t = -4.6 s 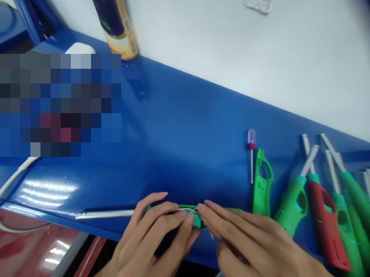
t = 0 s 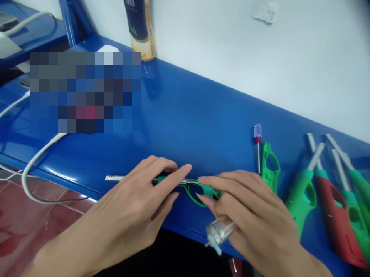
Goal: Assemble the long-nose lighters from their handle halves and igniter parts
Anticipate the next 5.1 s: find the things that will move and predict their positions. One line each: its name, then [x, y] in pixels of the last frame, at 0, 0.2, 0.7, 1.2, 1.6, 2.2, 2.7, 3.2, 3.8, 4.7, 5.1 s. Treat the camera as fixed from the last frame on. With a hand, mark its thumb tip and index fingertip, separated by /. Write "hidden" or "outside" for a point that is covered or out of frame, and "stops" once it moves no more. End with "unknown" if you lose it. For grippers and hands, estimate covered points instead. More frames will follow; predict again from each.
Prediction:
open green lighter body with metal nozzle: [194, 188] [191, 188] [194, 189] [194, 190] [198, 190] [198, 191] [201, 188] [200, 188] [203, 188] [196, 185] [201, 187]
clear plastic gas tank: [221, 229] [211, 218] [226, 202] [228, 202] [230, 188] [225, 212] [234, 195] [234, 192] [236, 191] [214, 221] [236, 226]
left hand: [172, 188]/[191, 168] [165, 186]/[183, 180] [171, 181]/[186, 179] [171, 182]/[187, 179] [168, 186]/[190, 182] [174, 185]/[192, 181] [173, 186]/[196, 180] [169, 182]/[195, 179] [175, 191]/[199, 183] [163, 184]/[196, 174] [157, 187]/[198, 180]
right hand: [209, 195]/[212, 210] [204, 194]/[209, 208] [205, 187]/[223, 207] [206, 185]/[224, 208] [215, 185]/[226, 200] [220, 186]/[222, 208] [216, 184]/[226, 203] [218, 186]/[228, 201] [221, 187]/[226, 199] [213, 199]/[212, 216] [226, 209]/[227, 218]

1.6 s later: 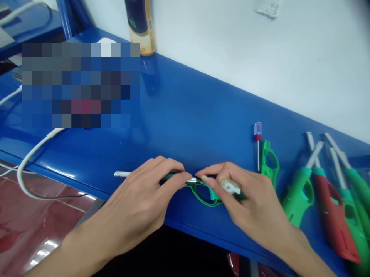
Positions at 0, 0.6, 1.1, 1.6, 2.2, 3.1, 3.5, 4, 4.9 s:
clear plastic gas tank: [230, 185] [225, 209] [234, 192] [234, 190] [236, 189] [214, 217] [235, 222] [231, 234] [224, 239]
left hand: [168, 183]/[190, 179] [173, 182]/[192, 179] [173, 183]/[196, 177] [169, 179]/[195, 176] [175, 188]/[199, 181] [162, 181]/[197, 171] [156, 184]/[198, 177] [158, 186]/[193, 184] [176, 182]/[188, 181]
right hand: [215, 182]/[226, 197] [220, 183]/[222, 205] [216, 182]/[226, 200] [218, 184]/[228, 198] [221, 184]/[226, 196] [213, 197]/[212, 213] [225, 206]/[226, 215] [222, 213]/[217, 219] [223, 208]/[206, 213]

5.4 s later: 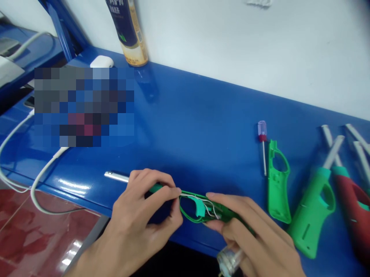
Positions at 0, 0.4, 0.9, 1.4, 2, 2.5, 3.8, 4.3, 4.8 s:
open green lighter body with metal nozzle: [192, 202] [193, 202] [193, 202] [193, 201] [191, 202] [189, 200] [247, 211] [274, 244] [298, 267]
clear plastic gas tank: [230, 259] [236, 265] [240, 266] [238, 265] [241, 264] [239, 264] hidden hidden hidden
left hand: [174, 193]/[183, 197] [171, 195]/[186, 192] [163, 191]/[179, 193] [175, 193]/[181, 193] [171, 194]/[177, 197] [168, 191]/[173, 193] [202, 208]/[232, 199] [220, 236]/[272, 251] [186, 235]/[269, 263]
right hand: [227, 225]/[222, 240] [229, 221]/[230, 247] [228, 222]/[223, 239] [229, 221]/[230, 246] [231, 229]/[228, 248] [229, 225]/[223, 242] unknown

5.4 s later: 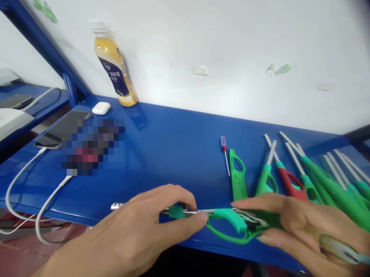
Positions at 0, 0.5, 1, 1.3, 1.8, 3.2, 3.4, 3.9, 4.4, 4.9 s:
open green lighter body with metal nozzle: [223, 218] [221, 216] [219, 215] [218, 216] [203, 216] [190, 214] [192, 213] [196, 214] [197, 214] [197, 217]
clear plastic gas tank: [336, 249] [334, 255] [330, 256] [330, 256] [272, 258] [229, 254] [236, 252] [235, 250] [235, 253] [240, 245]
left hand: [179, 221]/[205, 219] [178, 219]/[202, 216] [180, 222]/[198, 216] [179, 229]/[200, 219] [161, 222]/[188, 214] [170, 215]/[180, 210] [171, 209]/[179, 211] [180, 211]/[194, 212] [174, 214]/[193, 213] [180, 214]/[195, 216]
right hand: [258, 233]/[282, 242] [254, 234]/[244, 208] [253, 229]/[247, 223] [252, 230]/[247, 225] [231, 234]/[252, 248] [220, 227]/[225, 246] [215, 232]/[230, 246] [223, 221]/[233, 241] [222, 222]/[222, 243] [224, 218]/[228, 237]

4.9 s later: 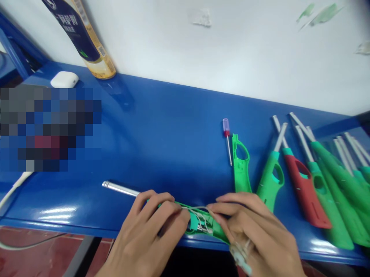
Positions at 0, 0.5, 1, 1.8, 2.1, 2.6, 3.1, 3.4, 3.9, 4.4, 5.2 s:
open green lighter body with metal nozzle: [192, 218] [193, 216] [206, 218] [202, 214] [202, 213] [203, 213] [203, 212] [205, 212] [203, 214] [203, 212] [197, 207]
clear plastic gas tank: [243, 251] [232, 256] [234, 246] [231, 216] [228, 217] [229, 216] [222, 215] [222, 214] [219, 215] [217, 214] [214, 211]
left hand: [171, 218]/[189, 217] [185, 223]/[190, 216] [192, 210]/[211, 202] [182, 208]/[204, 207] [188, 208]/[203, 207] [183, 209]/[203, 209] [185, 210]/[203, 208] [186, 213]/[203, 210] [189, 214]/[205, 208] [188, 211]/[203, 207] [184, 218]/[195, 206]
right hand: [224, 217]/[229, 241] [223, 221]/[220, 236] [225, 215]/[227, 237] [230, 216]/[224, 212] [227, 217]/[222, 213] [227, 216]/[222, 212] [227, 217]/[219, 210] [227, 216]/[219, 210] [227, 218]/[219, 213] [226, 218]/[217, 213] [227, 212]/[216, 204]

